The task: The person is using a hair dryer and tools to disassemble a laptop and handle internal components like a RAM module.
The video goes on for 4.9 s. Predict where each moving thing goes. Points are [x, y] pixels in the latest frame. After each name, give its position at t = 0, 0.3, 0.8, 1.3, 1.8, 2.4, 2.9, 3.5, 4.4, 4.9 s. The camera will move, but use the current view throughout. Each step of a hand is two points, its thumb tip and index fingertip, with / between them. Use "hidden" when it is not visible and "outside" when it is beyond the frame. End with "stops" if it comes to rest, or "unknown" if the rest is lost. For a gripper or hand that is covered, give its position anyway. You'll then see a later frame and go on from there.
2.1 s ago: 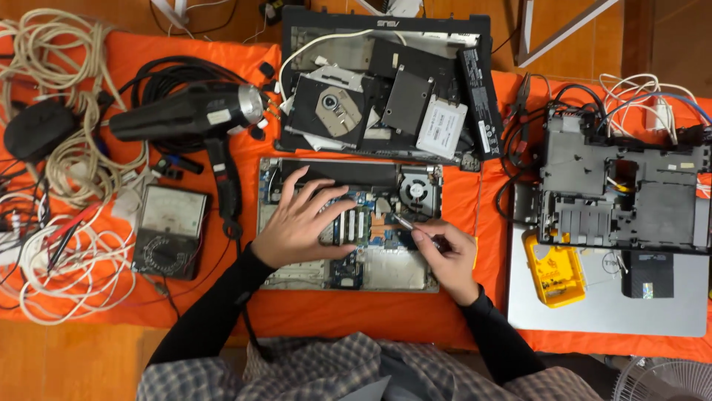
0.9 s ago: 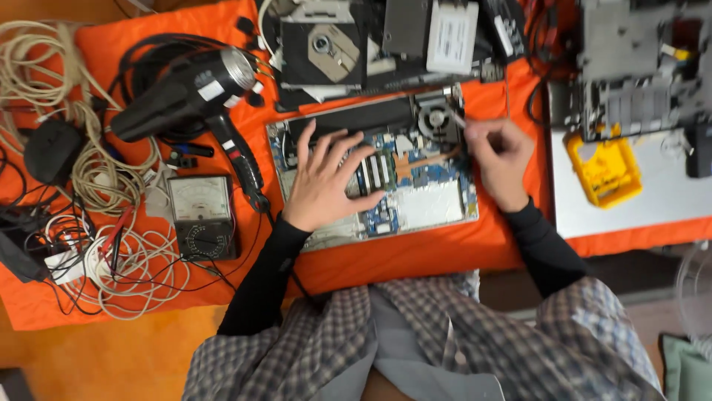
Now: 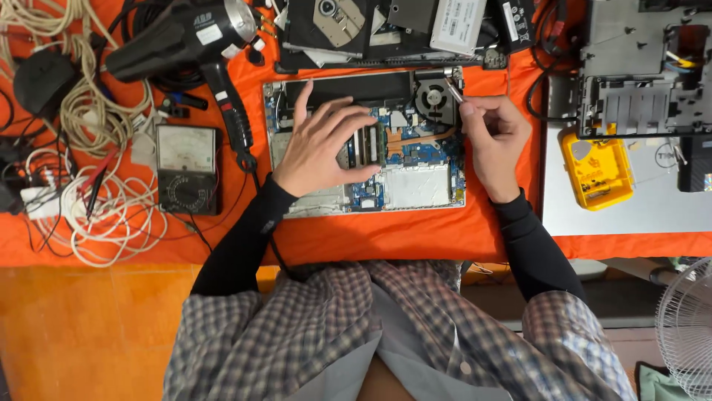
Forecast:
green RAM module: [354, 147] [334, 86] [333, 98] [299, 87] [265, 81] [264, 65] [274, 80] [382, 159] [379, 176] [381, 172]
screwdriver with clear red handle: [459, 98] [457, 104] [468, 104] [510, 105] [499, 125] [486, 149] stops
left hand: [376, 169]/[368, 119] [348, 107]/[320, 63] [357, 97]/[317, 69] [300, 86]/[280, 55] [256, 64]/[265, 38] [239, 50]/[261, 35] [269, 68]/[285, 51] [390, 183]/[375, 130] [379, 174]/[381, 142] [380, 172]/[376, 142]
right hand: [465, 108]/[465, 107] [464, 114]/[464, 112] [476, 115]/[476, 113] [509, 114]/[518, 93] [488, 98]/[491, 85] [428, 117]/[434, 85] [436, 124]/[438, 91] [398, 168]/[399, 165] [405, 171]/[400, 159] [401, 175]/[404, 143]

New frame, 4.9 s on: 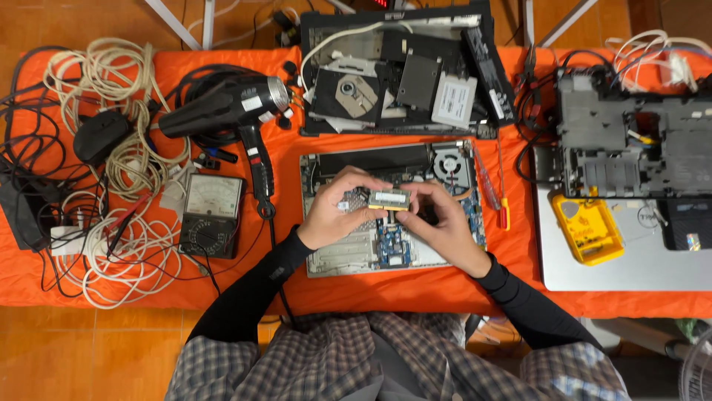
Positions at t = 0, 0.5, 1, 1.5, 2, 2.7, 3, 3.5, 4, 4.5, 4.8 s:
black hair dryer: [231, 107] [231, 107] [231, 107] [231, 107] [231, 107] [231, 107] [178, 90] [184, 105] [410, 245] [512, 246] [493, 249]
green RAM module: [389, 199] [433, 152] [440, 156] [425, 164] stops
left hand: [383, 215]/[380, 188] [338, 170]/[333, 164] [340, 310]/[336, 303] [498, 307]/[494, 319] [525, 202]/[515, 212] [274, 156]/[232, 132] [230, 118]/[198, 121] [244, 162]/[225, 166] [397, 313]/[385, 273] [274, 236]/[272, 218] [278, 226]/[267, 207]
right hand: [401, 219]/[403, 191] [439, 176]/[451, 154] [459, 169]/[467, 148] [471, 167]/[474, 147] [518, 144]/[516, 140] [488, 142]/[485, 136] [476, 140]/[473, 132] [480, 155]/[478, 143] [372, 282]/[366, 258] [466, 262]/[463, 274] [455, 269]/[451, 271]

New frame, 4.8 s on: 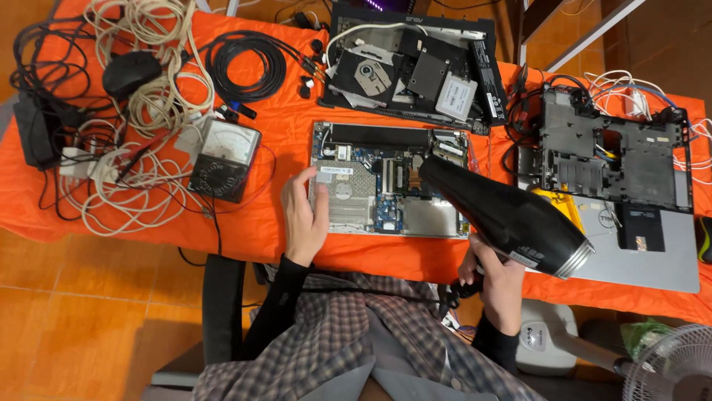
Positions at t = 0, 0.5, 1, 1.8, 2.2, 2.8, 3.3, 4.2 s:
black hair dryer: [512, 219] [462, 212] [434, 206] [422, 188] [405, 179] [402, 176] [408, 189] [397, 167]
left hand: [322, 188]/[314, 172] [320, 188]/[310, 170] [308, 197]/[300, 179] [310, 204]/[301, 187] [311, 205]/[302, 187] [315, 207]/[306, 189] stops
right hand: [476, 239]/[471, 241] [435, 246]/[433, 244] [400, 231]/[403, 228] [383, 214]/[389, 223] [374, 209]/[376, 209] [371, 207]/[372, 213] [374, 215]/[374, 221] [367, 201]/[368, 202]

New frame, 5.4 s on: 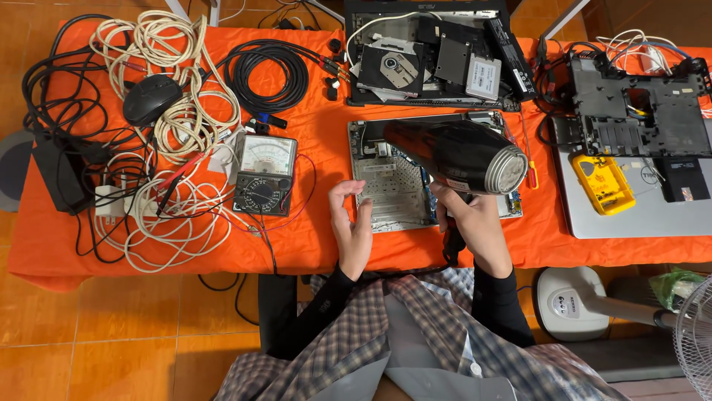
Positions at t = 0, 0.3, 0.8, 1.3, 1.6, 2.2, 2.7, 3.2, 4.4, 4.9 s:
black hair dryer: [462, 154] [457, 155] [456, 158] [470, 153] [481, 153] [481, 157] [484, 158] [475, 161] [460, 167] [462, 167]
right hand: [435, 187]/[434, 188] [434, 189]/[433, 193] [431, 190]/[429, 195] [442, 182]/[440, 181] [453, 184]/[452, 186] [454, 190]/[456, 196] [453, 188]/[455, 192] [447, 191]/[449, 198] [438, 200]/[442, 211] [438, 198]/[443, 213]

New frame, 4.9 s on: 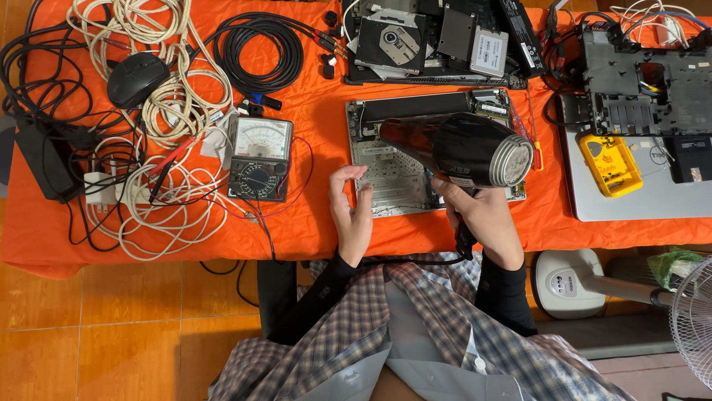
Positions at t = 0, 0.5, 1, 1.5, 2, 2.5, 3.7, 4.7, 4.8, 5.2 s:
black hair dryer: [464, 148] [467, 144] [500, 130] [539, 84] [589, 91] [567, 117] [633, 169] [615, 185] [607, 188] [549, 168]
right hand: [438, 181]/[443, 197] [441, 182]/[443, 185] [468, 163]/[469, 164] [509, 126]/[512, 133] [557, 126]/[563, 151] [537, 154]/[541, 161] [595, 206]/[594, 207] [578, 222]/[582, 214] [569, 220]/[572, 215] [516, 201]/[520, 208]

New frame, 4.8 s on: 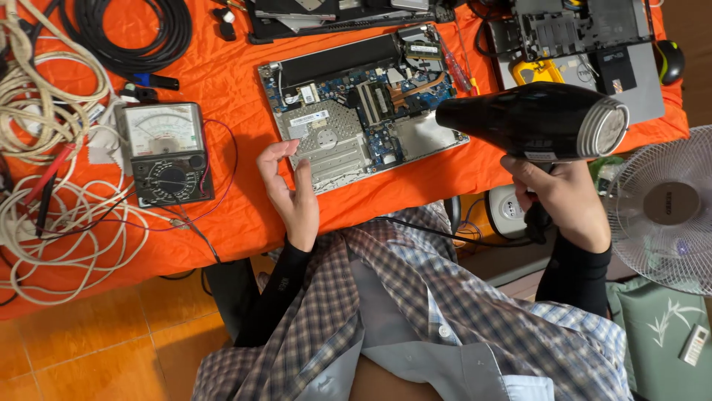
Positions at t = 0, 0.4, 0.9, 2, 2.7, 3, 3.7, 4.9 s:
black hair dryer: [538, 123] [482, 112] [477, 128] [499, 134] [480, 119] [470, 117] [492, 129] [474, 106]
right hand: [507, 162]/[510, 156] [455, 154]/[460, 159] [448, 165]/[456, 174] [466, 170]/[469, 179] [449, 157]/[454, 165] [441, 155]/[446, 162] [461, 169]/[467, 177] [449, 147]/[456, 155]

